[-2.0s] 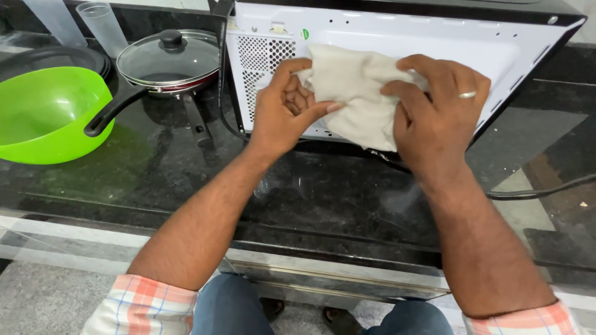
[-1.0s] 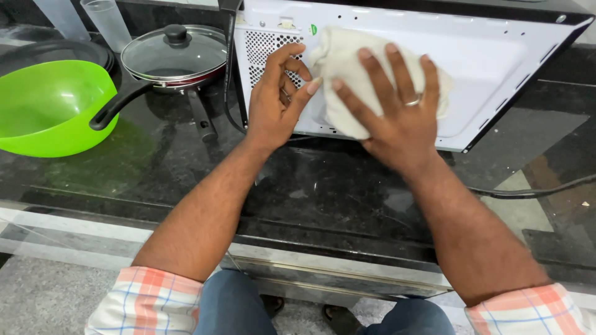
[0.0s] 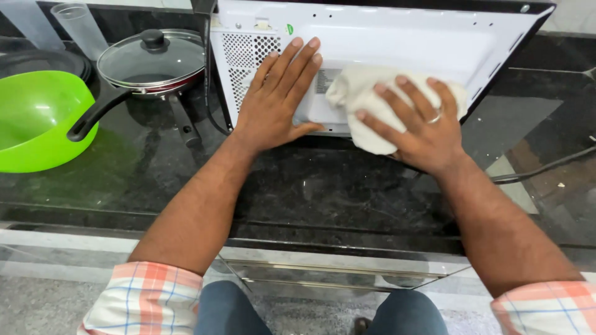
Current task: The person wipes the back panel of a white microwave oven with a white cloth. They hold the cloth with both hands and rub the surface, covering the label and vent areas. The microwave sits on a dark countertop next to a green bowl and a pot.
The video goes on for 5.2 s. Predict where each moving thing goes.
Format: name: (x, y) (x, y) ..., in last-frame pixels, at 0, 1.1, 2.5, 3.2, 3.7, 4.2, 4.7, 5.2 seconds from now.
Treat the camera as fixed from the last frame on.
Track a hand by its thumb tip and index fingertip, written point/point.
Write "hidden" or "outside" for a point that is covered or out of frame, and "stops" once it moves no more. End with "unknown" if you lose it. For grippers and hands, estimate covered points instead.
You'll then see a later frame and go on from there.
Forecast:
white cloth: (395, 104) (398, 108) (452, 67) (460, 47) (454, 53) (435, 57) (439, 68) (453, 58)
left hand: (323, 133)/(317, 59) (324, 134)/(325, 61) stops
right hand: (377, 126)/(358, 110) (372, 138)/(367, 110) (419, 105)/(455, 67) (436, 65)/(463, 30) (420, 67)/(427, 41) (402, 78)/(410, 49) (407, 85)/(417, 47) (417, 74)/(454, 35)

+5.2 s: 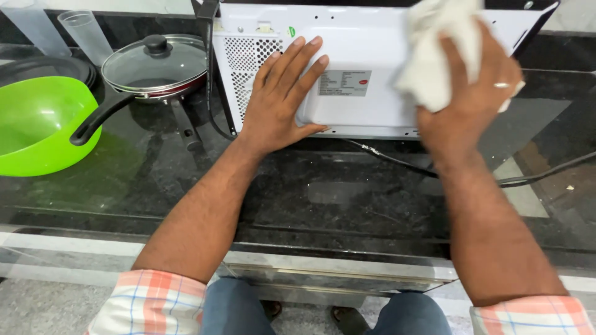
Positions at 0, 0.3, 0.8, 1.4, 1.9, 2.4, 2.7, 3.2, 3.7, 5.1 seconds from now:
white cloth: (449, 56) (445, 41) (443, 46) (472, 106) (473, 73) (429, 97) (426, 87) (403, 111) (410, 95) (421, 90)
right hand: (414, 73)/(448, 33) (407, 76)/(436, 35) (411, 81)/(440, 38) (461, 120)/(495, 96) (443, 112)/(498, 66) (396, 121)/(411, 85) (385, 120)/(400, 81) (381, 135)/(377, 98) (368, 133)/(375, 93) (388, 118)/(401, 80)

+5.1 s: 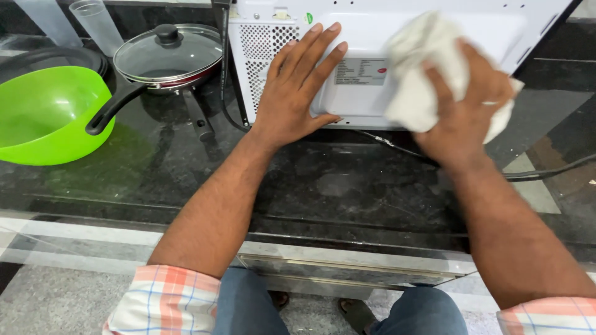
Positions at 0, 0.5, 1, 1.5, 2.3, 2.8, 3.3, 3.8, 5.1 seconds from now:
white cloth: (441, 78) (412, 102) (465, 64) (489, 55) (493, 37) (396, 61) (507, 33) (445, 48) (420, 53)
right hand: (405, 109)/(421, 68) (377, 129)/(374, 95) (430, 92)/(484, 39) (450, 81)/(499, 34) (452, 53)/(498, 6) (359, 88)/(369, 46) (493, 44)/(539, 7) (401, 71)/(425, 27) (380, 74)/(403, 28)

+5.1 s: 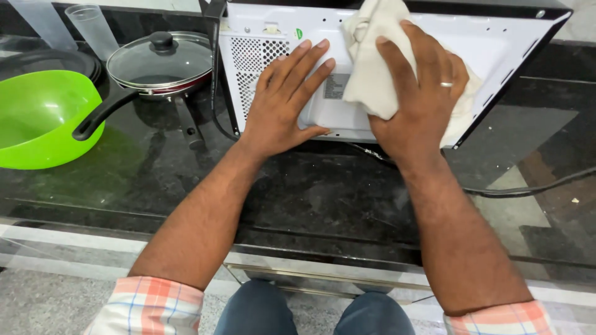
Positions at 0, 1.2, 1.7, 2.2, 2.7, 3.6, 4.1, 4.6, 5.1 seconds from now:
white cloth: (402, 69) (483, 50) (478, 49) (414, 66) (441, 65) (421, 63) (389, 72) (462, 65) (469, 57)
right hand: (365, 88)/(386, 45) (470, 56)/(516, 24) (448, 62)/(504, 22) (378, 95)/(395, 45) (419, 86)/(442, 33) (389, 100)/(397, 49) (362, 101)/(375, 49) (435, 82)/(478, 29) (439, 78)/(487, 25)

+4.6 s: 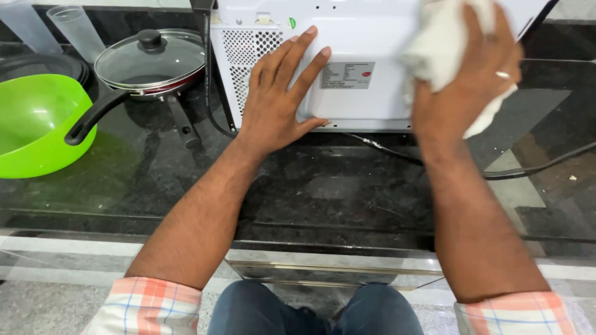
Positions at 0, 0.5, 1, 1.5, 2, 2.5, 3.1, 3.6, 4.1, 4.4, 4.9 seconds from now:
white cloth: (454, 52) (461, 44) (396, 50) (381, 56) (408, 50) (366, 85) (354, 34) (338, 38) (283, 51) (304, 59) (300, 61)
left hand: (326, 129)/(326, 54) (325, 127)/(329, 54) (326, 129)/(329, 54) (329, 125)/(324, 53) (331, 103)/(322, 47) (328, 105)/(327, 62) (351, 19)/outside (338, 96)/(348, 25) (299, 86)/(303, 40) (315, 109)/(337, 61) (310, 104)/(329, 61)
right hand: (428, 70)/(470, 14) (432, 66)/(479, 10) (369, 83)/(386, 26) (344, 92)/(367, 39) (363, 77)/(406, 22) (381, 81)/(401, 38) (355, 84)/(376, 39) (433, 54)/(425, 51) (432, 54)/(423, 57) stops

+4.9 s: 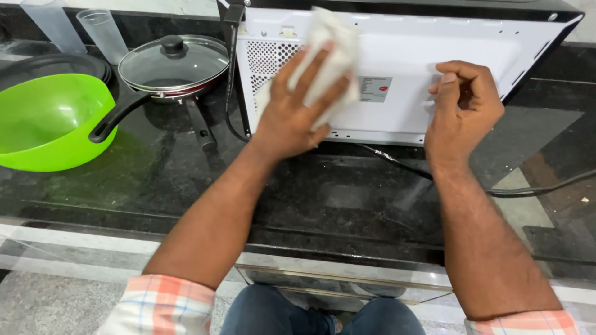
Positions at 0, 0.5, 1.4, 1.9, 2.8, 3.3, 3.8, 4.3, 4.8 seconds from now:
white cloth: (317, 73) (328, 87) (305, 77) (317, 88) (347, 90) (410, 70) (427, 75) (394, 73) (409, 74)
left hand: (324, 114)/(346, 75) (334, 125)/(357, 93) (318, 108)/(324, 67) (329, 113)/(332, 71) (343, 122)/(341, 51) (353, 110)/(355, 81) (336, 96)/(328, 71) (338, 101)/(327, 62) (330, 104)/(328, 62)
right hand: (450, 72)/(439, 75) (442, 75)/(432, 78) (435, 76)/(426, 78) (430, 77)/(421, 75) (340, 124)/(341, 72) (395, 91)/(388, 54) (413, 85)/(439, 41) (364, 104)/(367, 53) (380, 101)/(390, 49)

